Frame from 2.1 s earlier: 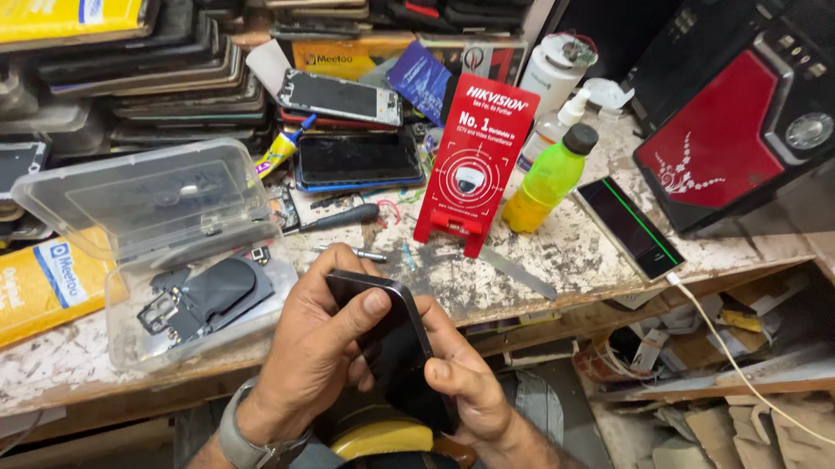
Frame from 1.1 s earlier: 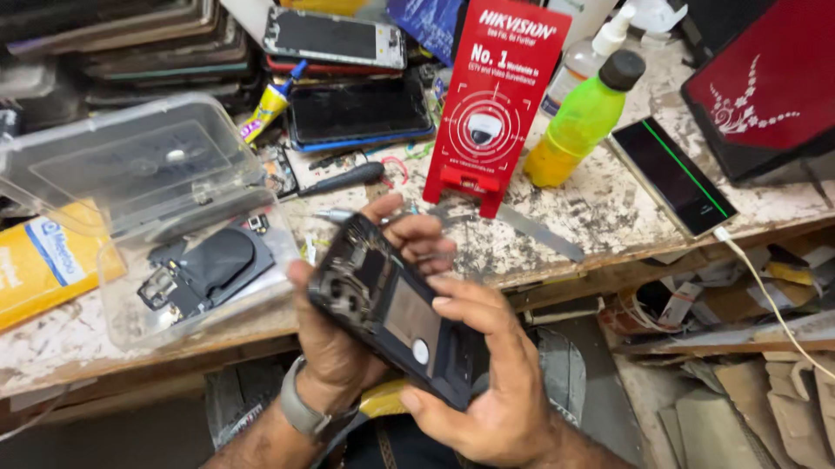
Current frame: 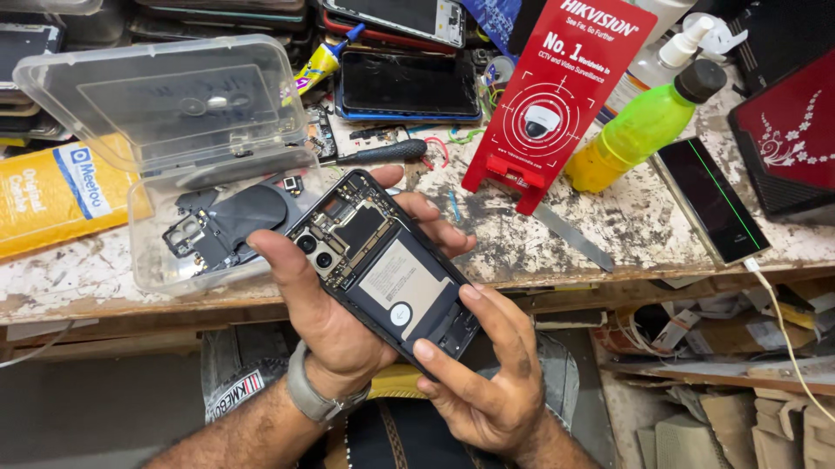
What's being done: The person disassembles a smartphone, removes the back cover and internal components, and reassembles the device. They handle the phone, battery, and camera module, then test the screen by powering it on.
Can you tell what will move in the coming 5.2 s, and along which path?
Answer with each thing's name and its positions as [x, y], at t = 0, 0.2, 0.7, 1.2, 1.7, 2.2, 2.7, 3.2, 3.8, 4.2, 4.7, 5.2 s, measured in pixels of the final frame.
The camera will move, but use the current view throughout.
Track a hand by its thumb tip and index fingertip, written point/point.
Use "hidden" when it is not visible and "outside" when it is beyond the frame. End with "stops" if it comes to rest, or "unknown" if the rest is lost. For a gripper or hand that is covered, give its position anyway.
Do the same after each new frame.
black smartphone with back cover removed: [381, 271] [379, 271] [380, 281] [383, 301] [379, 275] [380, 272] [378, 272] [374, 274] [380, 281] [378, 277] [372, 278] [391, 269]
left hand: [248, 241]/[393, 183] [245, 250]/[395, 184] [239, 301]/[406, 186] [216, 376]/[417, 208] [214, 247]/[380, 183] [214, 242]/[384, 180] [208, 247]/[380, 190] [202, 254]/[384, 190] [215, 252]/[391, 171] [226, 255]/[400, 170] [236, 251]/[399, 178] [281, 201]/[425, 181]
right hand: [414, 380]/[419, 345] [414, 376]/[415, 348] [420, 380]/[423, 356] [417, 383]/[426, 384] [422, 388]/[480, 331] [421, 387]/[483, 324] [421, 387]/[450, 359] [420, 386]/[448, 356] [416, 384]/[470, 339] [409, 383]/[462, 335] [396, 382]/[450, 331] [400, 367]/[447, 324]

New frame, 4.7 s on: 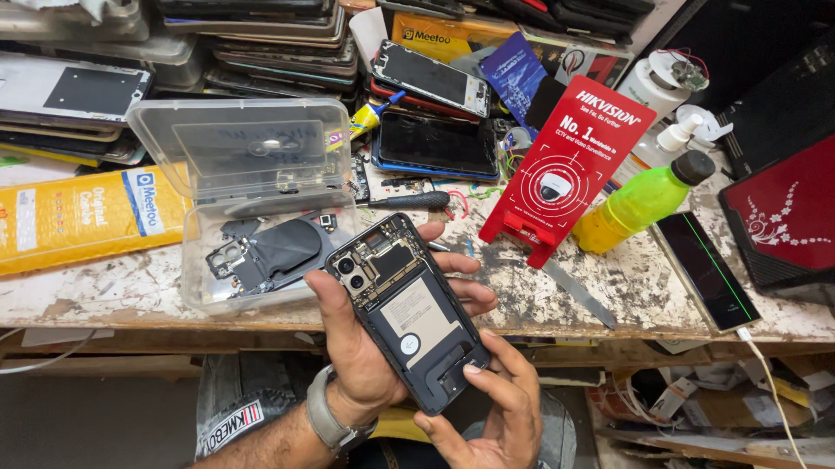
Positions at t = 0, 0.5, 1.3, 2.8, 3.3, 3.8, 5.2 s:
black smartphone with back cover removed: [407, 313] [421, 306] [420, 307] [412, 307] [421, 303] [427, 315] [433, 301]
left hand: [299, 277]/[439, 226] [334, 237]/[457, 231] [355, 224]/[464, 237] [342, 225]/[460, 234] [357, 237]/[461, 235] [382, 256]/[452, 275] [372, 245]/[472, 251]
right hand: [415, 415]/[471, 369] [419, 402]/[467, 363] [411, 399]/[459, 361] [401, 403]/[453, 356] [434, 398]/[475, 348] [421, 295]/[423, 277] [412, 383]/[419, 323]

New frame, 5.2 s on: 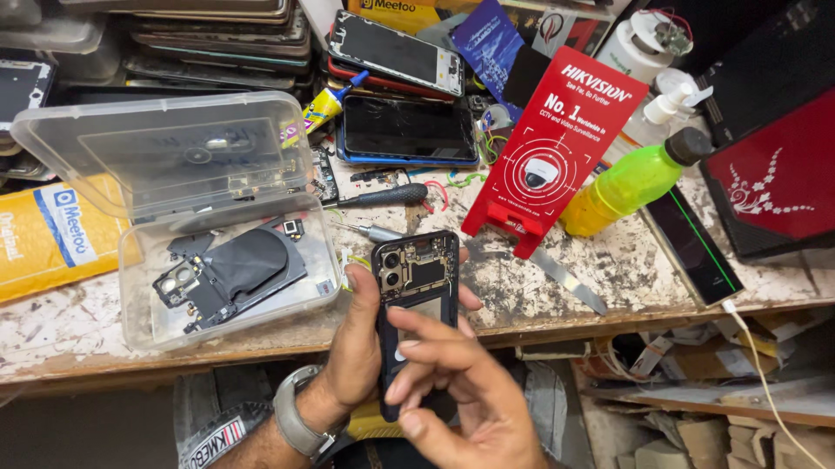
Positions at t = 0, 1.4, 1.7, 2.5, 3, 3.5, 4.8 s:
left hand: [344, 266]/[457, 255] [353, 246]/[452, 247] [349, 247]/[453, 248] [321, 249]/[447, 248] [320, 261]/[441, 253] [335, 263]/[444, 257] [343, 293]/[439, 280]
right hand: [402, 413]/[404, 348] [322, 445]/[309, 376] [319, 453]/[312, 384] [336, 437]/[358, 340] [338, 435]/[373, 325] [345, 435]/[383, 321] [379, 418]/[428, 318]

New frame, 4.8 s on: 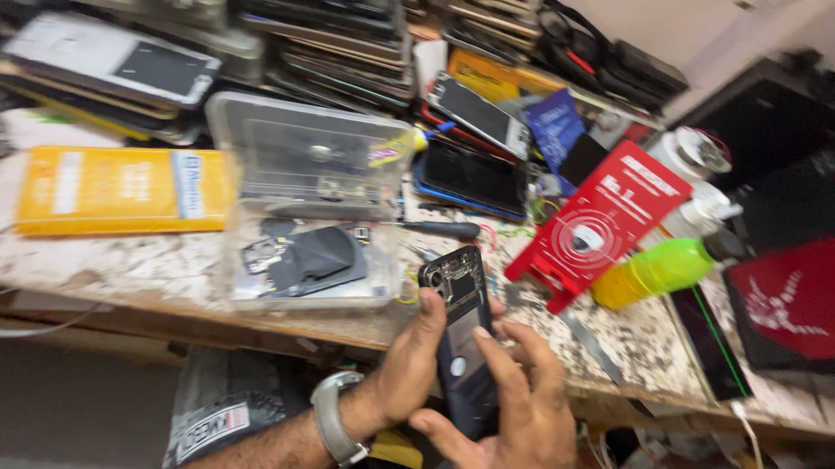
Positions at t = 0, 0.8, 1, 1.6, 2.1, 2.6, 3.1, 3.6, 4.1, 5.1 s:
black smartphone with back cover removed: [463, 341] [522, 317] [514, 327] [526, 313] [527, 290] [399, 237] [332, 241] [296, 244] [288, 234] [384, 246]
yellow Meetoo packet: [127, 190] [127, 190] [151, 189] [280, 199] [325, 247] [315, 250] [267, 248] [267, 248] [267, 248] hidden
left hand: [420, 292]/[493, 306] [152, 233]/[153, 161] [132, 236]/[140, 202] [244, 273]/[249, 233] [294, 272]/[314, 241] [306, 283]/[304, 270] [327, 346]/[311, 299] [295, 336]/[308, 290] [283, 311]/[303, 271] [535, 418]/[547, 392]
right hand: [417, 414]/[486, 332] [523, 404]/[524, 321] [520, 409]/[515, 323] [526, 405]/[532, 316] [513, 374]/[528, 283] [407, 309]/[408, 231] [355, 304]/[334, 236] [343, 281]/[329, 233] [338, 244]/[326, 219] [691, 363]/[777, 343]

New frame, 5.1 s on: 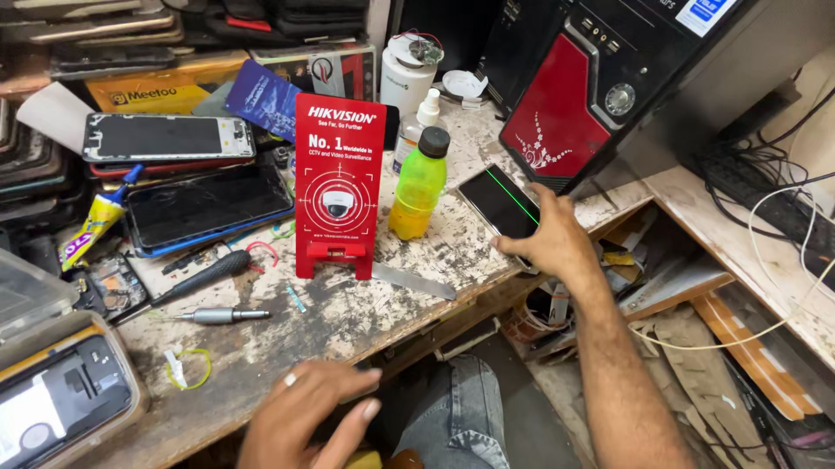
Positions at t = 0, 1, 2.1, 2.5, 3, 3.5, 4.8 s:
smartphone with green line on screen: [506, 211] [451, 272] [436, 265] [440, 268] [440, 268] [435, 285] [429, 279]
left hand: [369, 409]/[367, 378] [407, 273]/[439, 277] [452, 309]/[431, 256] [453, 312]/[433, 261] [405, 272]/[425, 256] [379, 268]/[416, 259] [373, 266]/[407, 253]
right hand: [491, 245]/[537, 184] [456, 306]/[458, 264] [476, 283]/[458, 254] [475, 288]/[460, 256] [474, 297]/[462, 254] [458, 343]/[463, 257] [502, 311]/[488, 299]

